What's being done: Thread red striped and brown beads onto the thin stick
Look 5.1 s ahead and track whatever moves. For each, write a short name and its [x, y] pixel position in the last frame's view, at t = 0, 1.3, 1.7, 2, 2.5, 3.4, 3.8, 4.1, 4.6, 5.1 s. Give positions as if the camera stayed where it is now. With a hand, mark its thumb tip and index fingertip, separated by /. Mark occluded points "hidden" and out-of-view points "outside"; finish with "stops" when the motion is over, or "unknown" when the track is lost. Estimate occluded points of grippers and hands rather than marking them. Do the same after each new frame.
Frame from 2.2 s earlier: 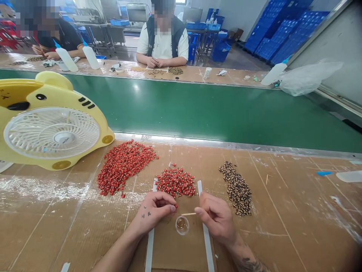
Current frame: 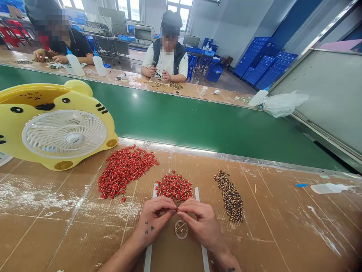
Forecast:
thin wooden stick: [182, 226] [182, 226] [183, 227] [181, 230] [182, 229] [188, 221] [184, 213] [182, 212] [182, 228] [182, 227]
red striped bead: hidden hidden hidden [133, 206] [171, 211] stops
left hand: [174, 211]/[179, 212] [153, 187]/[157, 184] [127, 202]/[129, 202] [133, 208]/[135, 204] [172, 208]/[171, 203] [174, 214]/[174, 212] [175, 214]/[176, 212] stops
right hand: [178, 213]/[176, 215] [191, 220]/[189, 215] [187, 225]/[187, 230] [184, 228]/[186, 236] [186, 223]/[188, 233] [194, 221]/[194, 228] [192, 212]/[192, 219] [191, 210]/[194, 222] [189, 226]/[198, 233] [228, 195]/[223, 198]

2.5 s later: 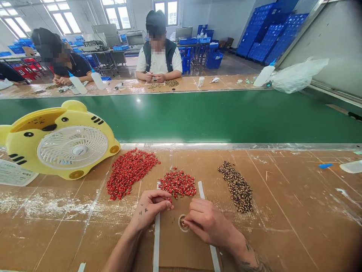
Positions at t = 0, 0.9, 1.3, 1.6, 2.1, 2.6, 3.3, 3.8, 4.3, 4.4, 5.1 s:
thin wooden stick: [184, 223] [189, 215] [184, 207] [184, 207] [186, 222] stops
red striped bead: [172, 206] [176, 206] [176, 207] [176, 207] [175, 207] [175, 206] [176, 205] [174, 204] [175, 204] [175, 202] [154, 191]
brown striped bead: hidden hidden hidden hidden hidden hidden hidden [202, 194] [175, 200] [176, 201] [166, 220]
left hand: [172, 203]/[171, 199] [176, 210]/[176, 207] [176, 209]/[177, 207] [176, 209]/[177, 207] [175, 208]/[176, 206] [175, 207]/[176, 206] [176, 208]/[176, 206] [175, 206]/[176, 204] [175, 207]/[177, 203] [175, 206]/[177, 203] [153, 190]/[154, 187]
right hand: [187, 217]/[191, 227] [194, 214]/[195, 221] [191, 206]/[192, 213] [190, 204]/[195, 215] [191, 220]/[201, 226] [233, 186]/[228, 190] [230, 187]/[229, 192] [206, 196]/[201, 198] [179, 202]/[174, 204] [178, 201]/[173, 201] [169, 219]/[173, 225]

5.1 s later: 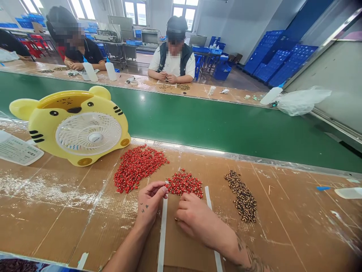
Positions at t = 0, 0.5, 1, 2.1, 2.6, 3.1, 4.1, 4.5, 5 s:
red striped bead: [167, 189] [168, 190] [180, 199] [179, 203] [184, 195] hidden hidden hidden hidden
brown striped bead: [176, 219] [175, 208] [183, 200] [180, 203] hidden hidden hidden hidden hidden
red striped bead: hidden hidden hidden hidden hidden hidden [144, 187] [182, 192] [184, 201]
left hand: [166, 187]/[166, 185] [168, 190]/[168, 187] [178, 202]/[179, 199] [179, 206]/[180, 206] [182, 197]/[185, 197] [158, 183]/[161, 182] [144, 185]/[144, 185] [181, 191]/[182, 189] [183, 201]/[184, 198]
right hand: [179, 218]/[182, 225] [182, 213]/[177, 218] [186, 199]/[184, 201] [182, 204]/[179, 208] [207, 193]/[203, 189] [207, 218]/[204, 216] [196, 222]/[198, 230] [199, 219]/[199, 225] [200, 219]/[203, 229]

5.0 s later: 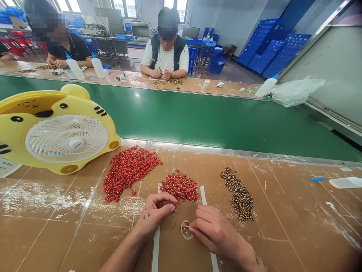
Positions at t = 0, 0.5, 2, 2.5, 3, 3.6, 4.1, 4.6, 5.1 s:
brown striped bead: hidden hidden hidden hidden hidden [205, 203] [182, 206] [179, 206] [180, 209]
left hand: [175, 206]/[176, 203] [176, 204]/[176, 201] [181, 210]/[181, 207] [182, 209]/[180, 206] [182, 209]/[181, 206] [180, 210]/[180, 207] [177, 209]/[181, 210] [175, 207]/[179, 208] [177, 212]/[177, 215]
right hand: [193, 225]/[197, 234] [193, 225]/[198, 235] [208, 208]/[210, 212] [232, 187]/[226, 189] [226, 188]/[224, 192] [207, 199]/[206, 200] [184, 205]/[181, 207] [180, 207]/[176, 208] [180, 209]/[179, 214]

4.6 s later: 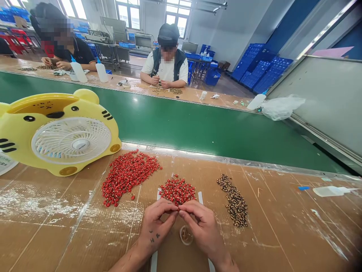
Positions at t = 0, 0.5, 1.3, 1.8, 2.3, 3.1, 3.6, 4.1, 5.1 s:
thin wooden stick: [184, 233] [184, 233] [184, 233] [184, 233] [187, 236] [190, 235] [186, 231] [192, 217] [189, 235]
red striped bead: hidden hidden hidden hidden [170, 205] [176, 209] [175, 209] [178, 212] [178, 212]
left hand: [176, 212]/[180, 212] [178, 216]/[178, 219] [163, 194]/[169, 191] [135, 203]/[138, 203] [170, 207]/[169, 207] [175, 210]/[175, 207] [176, 211]/[176, 206] [180, 214]/[179, 211] [180, 214]/[178, 212]
right hand: [181, 211]/[177, 212] [181, 213]/[180, 219] [199, 215]/[195, 213] [189, 227]/[187, 231] [189, 237]/[190, 242] [195, 236]/[194, 240] [194, 233]/[193, 238] [202, 218]/[201, 223] [197, 227]/[201, 234]

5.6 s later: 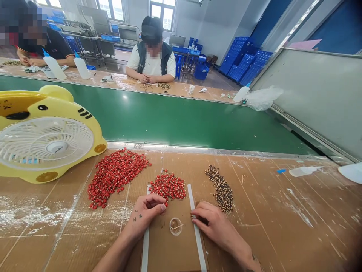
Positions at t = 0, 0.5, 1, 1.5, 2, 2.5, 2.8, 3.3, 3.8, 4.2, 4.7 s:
brown striped bead: [192, 217] [178, 208] [168, 204] [169, 204] [168, 205] hidden hidden hidden hidden hidden hidden
red striped bead: [166, 205] [168, 208] [166, 205] [166, 205] [166, 205] [165, 205] [161, 191] hidden hidden hidden hidden
red striped bead: hidden hidden hidden hidden hidden hidden hidden hidden [124, 190] [141, 202] [159, 204]
left hand: [167, 207]/[166, 205] [169, 209]/[168, 207] [164, 207]/[168, 207] [163, 207]/[169, 207] [164, 209]/[166, 209] [164, 206]/[166, 205] [160, 193]/[162, 192] [125, 190]/[128, 186] [121, 194]/[125, 191] [139, 201]/[138, 202] [159, 207]/[158, 202]
right hand: [195, 219]/[191, 219] [184, 210]/[180, 213] [172, 205]/[169, 208] [171, 206]/[169, 209] [168, 207]/[166, 210] [167, 204]/[165, 209] [180, 198]/[176, 194] [185, 223]/[182, 217] [181, 227]/[181, 230] [178, 229]/[179, 234] [181, 224]/[182, 230]

